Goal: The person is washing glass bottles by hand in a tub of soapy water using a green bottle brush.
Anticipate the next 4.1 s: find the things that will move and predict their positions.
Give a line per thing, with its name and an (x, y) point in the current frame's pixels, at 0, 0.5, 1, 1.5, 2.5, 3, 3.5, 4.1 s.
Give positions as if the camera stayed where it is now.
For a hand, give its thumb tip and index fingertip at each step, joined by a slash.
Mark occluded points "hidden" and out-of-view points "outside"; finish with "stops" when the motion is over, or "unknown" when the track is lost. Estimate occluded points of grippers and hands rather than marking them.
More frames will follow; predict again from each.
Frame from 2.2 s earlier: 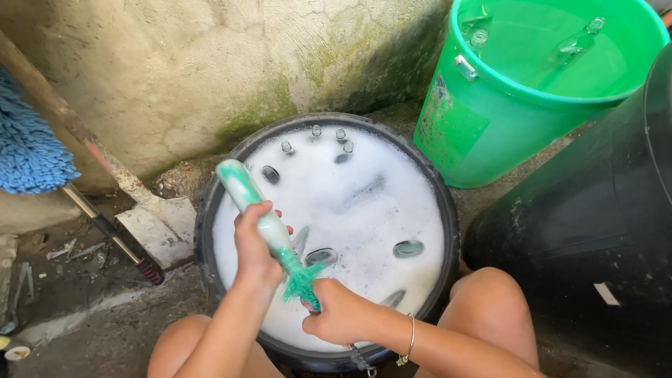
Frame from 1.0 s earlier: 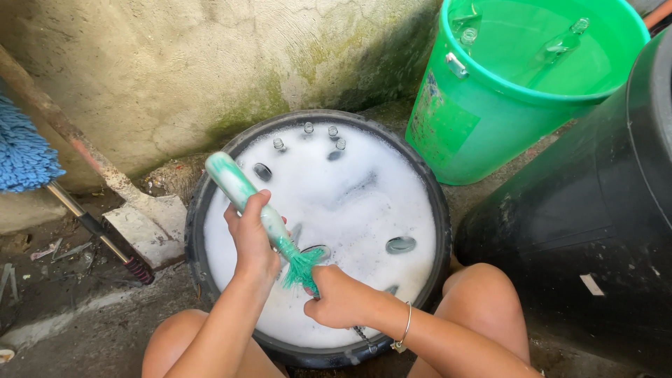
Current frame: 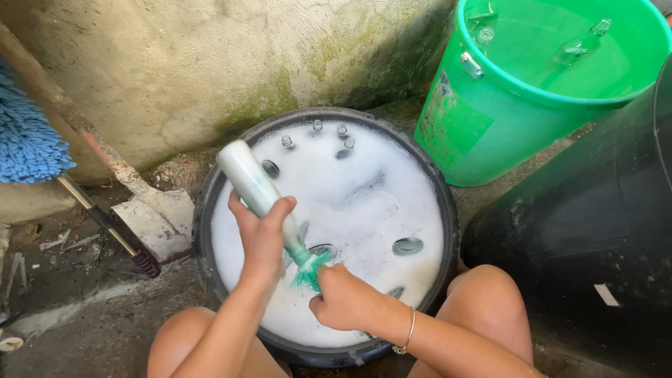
flat soapy glass bottle: (258, 193) (249, 191) (235, 186) (261, 177) (279, 171) (268, 155) (248, 183) (278, 164)
green bottle brush: (312, 270) (308, 275) (301, 275) (301, 266) (314, 254) (320, 242) (300, 267) (328, 250)
left hand: (288, 198)/(245, 184) (264, 190)/(265, 190) (246, 183)/(248, 180) (295, 197)/(285, 199) (307, 204)/(308, 204) (283, 198)/(306, 173) (266, 173)/(259, 174) (251, 176)/(276, 172)
right hand: (321, 298)/(331, 296) (323, 312)/(335, 307) (318, 313)/(329, 307) (310, 301)/(323, 300) (318, 287)/(338, 274) (320, 284)/(330, 269) (309, 297)/(328, 289) (329, 283)/(341, 273)

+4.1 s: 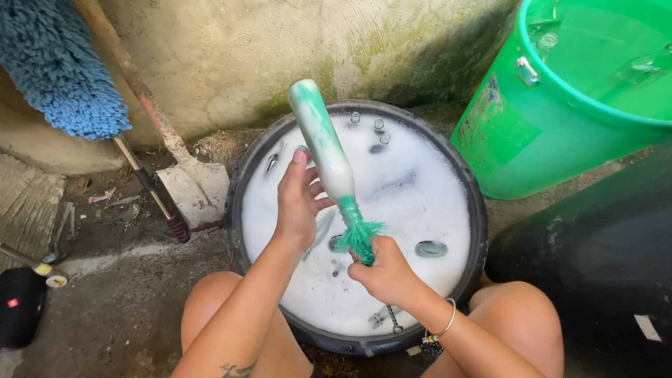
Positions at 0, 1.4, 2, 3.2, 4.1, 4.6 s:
flat soapy glass bottle: (324, 146) (317, 175) (340, 181) (375, 131) (339, 160) (323, 173)
green bottle brush: (360, 236) (358, 260) (371, 266) (397, 237) (370, 258) (357, 255)
left hand: (300, 154)/(321, 154) (327, 174)/(333, 176) (347, 197)/(368, 186) (353, 184)/(370, 181) (317, 171)/(325, 155) (293, 161)/(307, 165)
right hand: (357, 268)/(371, 261) (363, 296)/(381, 289) (371, 299)/(380, 294) (382, 278)/(398, 262) (369, 307)/(379, 283) (352, 291)/(368, 278)

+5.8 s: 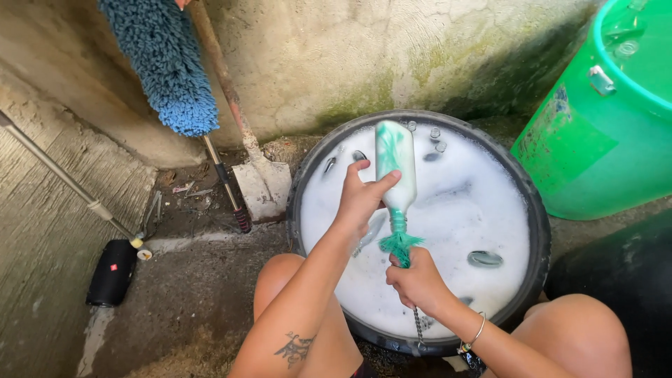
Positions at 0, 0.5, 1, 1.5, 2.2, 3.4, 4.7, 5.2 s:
flat soapy glass bottle: (396, 171) (410, 143) (376, 159) (387, 166) (389, 155) (386, 155) (372, 165) (382, 156)
green bottle brush: (400, 245) (419, 228) (400, 237) (396, 246) (405, 237) (408, 233) (393, 249) (412, 245)
left hand: (396, 173)/(371, 164) (389, 159)/(421, 175) (354, 149)/(359, 156) (389, 172)/(368, 154) (361, 144)/(350, 143) (354, 154)/(370, 162) (377, 157)/(376, 156) (364, 148)/(395, 152)
right hand: (389, 277)/(406, 269) (411, 269)/(421, 253) (399, 267)/(409, 263) (383, 278)/(400, 272) (390, 262)/(408, 266) (388, 260)/(413, 259) (377, 283)/(404, 283) (406, 275)/(423, 273)

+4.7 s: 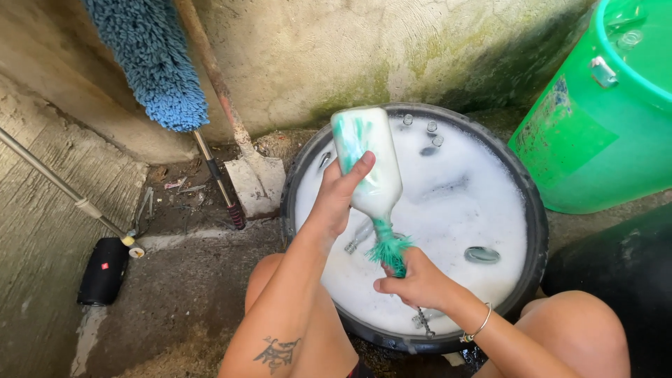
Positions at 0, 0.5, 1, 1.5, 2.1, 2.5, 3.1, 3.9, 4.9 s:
flat soapy glass bottle: (368, 163) (378, 153) (363, 162) (389, 144) (388, 141) (370, 154) (373, 156) (362, 169) (400, 140)
green bottle brush: (390, 249) (410, 245) (393, 246) (413, 233) (421, 231) (402, 246) (405, 237) (396, 248) (413, 239)
left hand: (373, 155)/(372, 153) (359, 145)/(392, 149) (373, 154)/(371, 152) (357, 144)/(366, 144) (370, 142)/(371, 153) (373, 156)/(372, 146) (370, 149)/(360, 148) (374, 156)/(373, 157) (379, 155)/(412, 161)
right hand: (374, 284)/(401, 284) (403, 277)/(421, 274) (379, 281)/(411, 283) (390, 256)/(421, 262) (403, 260)/(432, 266) (386, 279)/(416, 282) (385, 260)/(413, 264) (376, 266)/(406, 273) (393, 260)/(421, 267)

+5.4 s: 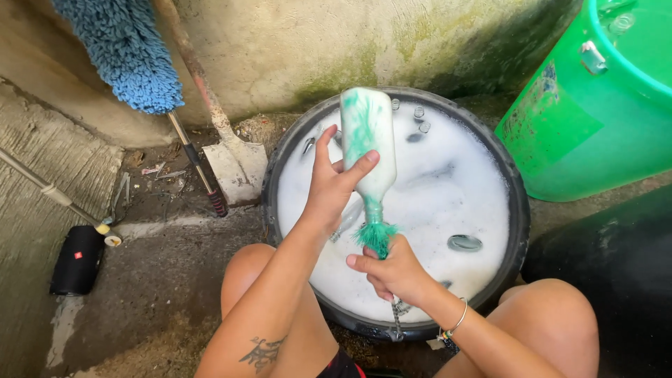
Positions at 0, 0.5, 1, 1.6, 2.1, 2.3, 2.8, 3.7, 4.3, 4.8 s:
flat soapy glass bottle: (369, 146) (388, 133) (373, 142) (378, 131) (361, 140) (337, 150) (281, 152) (323, 167) (334, 162) (374, 166)
green bottle brush: (376, 235) (396, 227) (380, 236) (394, 234) (384, 234) (373, 233) (357, 199) (380, 234) (417, 201) (472, 198)
left hand: (374, 155)/(332, 129) (369, 147)/(382, 154) (365, 154)/(352, 127) (353, 149)/(361, 132) (334, 135)/(342, 136) (340, 142)/(356, 141) (276, 132)/(292, 136) (329, 152)/(325, 160) (344, 144)/(325, 142) (358, 153)/(358, 147)
right hand: (348, 259)/(382, 267) (367, 247)/(401, 258) (359, 264)/(393, 267) (377, 260)/(408, 261) (357, 259)/(393, 263) (353, 263)/(378, 262) (392, 238)/(400, 203) (421, 220)/(417, 211) (394, 222)/(417, 185) (487, 214)/(500, 206)

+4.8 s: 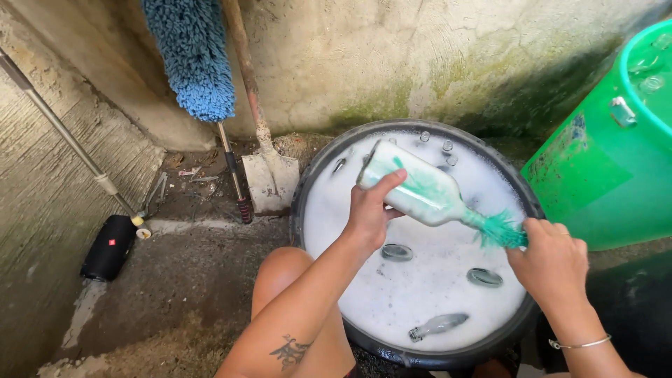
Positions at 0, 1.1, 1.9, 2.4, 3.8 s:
flat soapy glass bottle: (416, 187) (407, 208) (408, 200) (395, 206) (419, 203)
green bottle brush: (501, 231) (488, 227) (482, 222) (459, 240) (496, 230)
left hand: (403, 173)/(402, 169) (381, 164)/(377, 175) (381, 158)/(373, 163) (384, 164)/(368, 165) (388, 163)/(385, 165)
right hand: (515, 249)/(528, 242) (519, 228)/(518, 240) (501, 230)/(500, 224) (469, 259)/(472, 238) (521, 241)/(525, 240)

